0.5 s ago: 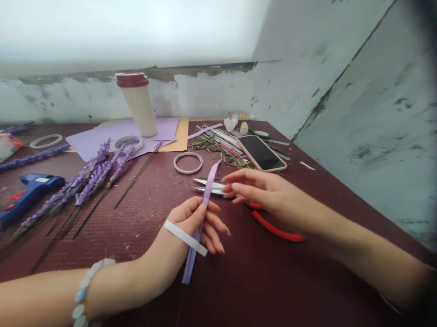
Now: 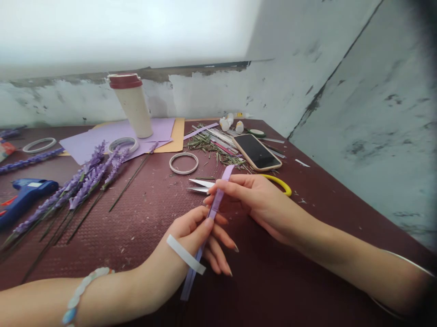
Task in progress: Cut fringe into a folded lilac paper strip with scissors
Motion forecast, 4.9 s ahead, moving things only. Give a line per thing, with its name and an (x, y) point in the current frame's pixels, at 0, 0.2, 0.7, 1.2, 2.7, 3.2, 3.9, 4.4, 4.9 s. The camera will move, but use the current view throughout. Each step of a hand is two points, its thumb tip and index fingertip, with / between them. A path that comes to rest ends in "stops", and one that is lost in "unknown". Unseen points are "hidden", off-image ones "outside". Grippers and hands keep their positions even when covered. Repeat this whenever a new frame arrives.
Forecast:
folded lilac paper strip: (210, 223) (211, 219) (210, 221) (215, 228) (216, 230) (218, 234) (218, 229) (218, 227) (215, 228)
left hand: (233, 220)/(222, 225) (234, 223)/(222, 226) (236, 222)/(223, 226) (236, 222)/(229, 228) (231, 227)/(234, 220) (233, 232)/(236, 219) (228, 231)/(234, 224) (234, 227)/(237, 224) (230, 218)/(236, 225)
right hand: (209, 183)/(210, 195) (207, 184)/(210, 194) (210, 191)/(213, 190) (212, 189)/(217, 189) (215, 196)/(224, 193) (214, 199)/(223, 191) (215, 191)/(224, 188) (214, 192)/(224, 188) (213, 194)/(221, 191)

